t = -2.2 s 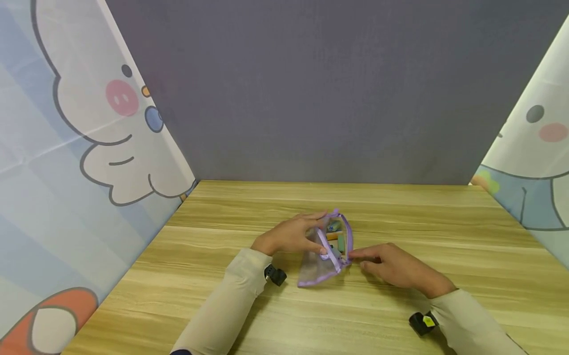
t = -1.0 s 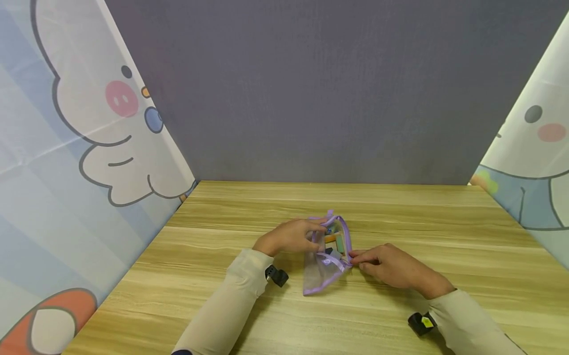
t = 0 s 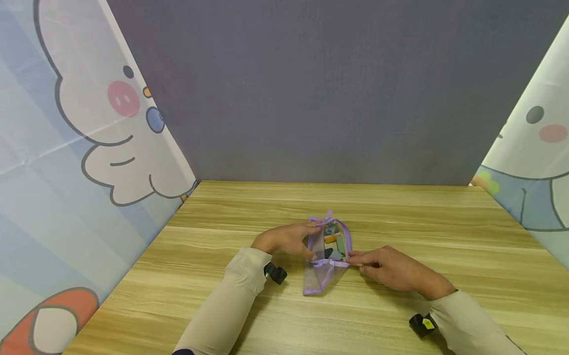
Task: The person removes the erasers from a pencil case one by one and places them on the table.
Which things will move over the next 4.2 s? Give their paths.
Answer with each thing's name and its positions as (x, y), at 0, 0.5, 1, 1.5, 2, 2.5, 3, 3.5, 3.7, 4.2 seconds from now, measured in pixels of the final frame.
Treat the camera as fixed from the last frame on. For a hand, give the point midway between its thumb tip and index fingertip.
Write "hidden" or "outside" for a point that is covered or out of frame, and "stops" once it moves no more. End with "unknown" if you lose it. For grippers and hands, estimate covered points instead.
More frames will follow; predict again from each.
green and orange eraser: (340, 244) (340, 244) (340, 244) (340, 244) (340, 244) (340, 244) (349, 241) stops
right hand: (355, 270) (355, 269) (356, 261) (358, 251) (358, 240) (353, 238) (351, 243) stops

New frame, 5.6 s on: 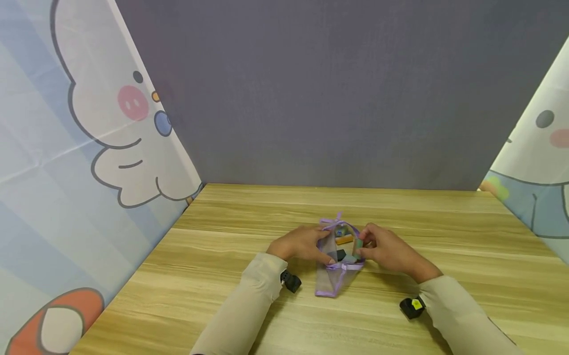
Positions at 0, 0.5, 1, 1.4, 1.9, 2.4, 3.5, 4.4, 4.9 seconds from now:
green and orange eraser: (358, 248) (353, 250) (351, 250) (350, 250) (350, 248) (353, 239) (367, 228) (381, 222) (389, 219)
right hand: (361, 250) (359, 251) (357, 251) (356, 250) (356, 246) (361, 237) (372, 226) (387, 219) (395, 215)

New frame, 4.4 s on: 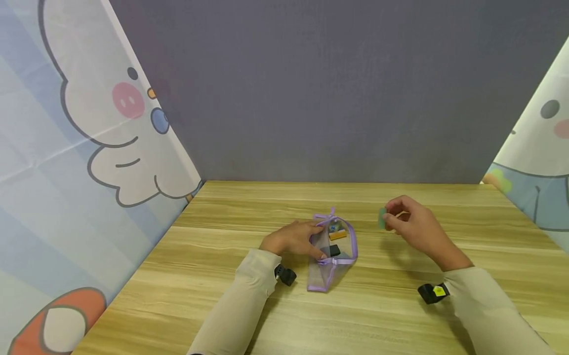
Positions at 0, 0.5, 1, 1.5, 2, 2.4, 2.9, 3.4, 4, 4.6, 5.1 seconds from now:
green and orange eraser: (382, 218) (390, 215) (398, 215) (405, 215) (410, 218) (414, 222) (417, 226) (416, 228) (413, 227) (408, 224) (407, 225)
right hand: (389, 215) (396, 211) (404, 210) (412, 209) (416, 213) (420, 218) (423, 221) (422, 223) (418, 221) (416, 219) (413, 219)

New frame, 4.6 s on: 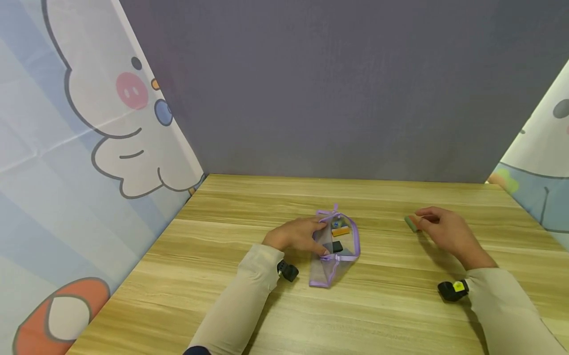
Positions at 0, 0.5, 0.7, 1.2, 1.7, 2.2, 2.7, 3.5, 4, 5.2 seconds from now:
right hand: (421, 218) (417, 217) (416, 216) (400, 220) (378, 226) (365, 234) (352, 240) (348, 247) (346, 253) (346, 260)

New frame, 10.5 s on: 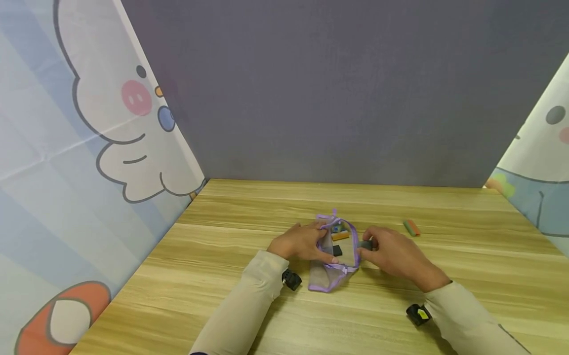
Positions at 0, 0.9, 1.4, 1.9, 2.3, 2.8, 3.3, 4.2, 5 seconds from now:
gray-blue eraser: (366, 246) (376, 242) (388, 240) (392, 236) (400, 233) (406, 233) (409, 235) (412, 239) (407, 241)
right hand: (363, 250) (374, 247) (386, 247) (390, 240) (400, 235) (406, 235) (409, 238) (414, 244) (415, 246)

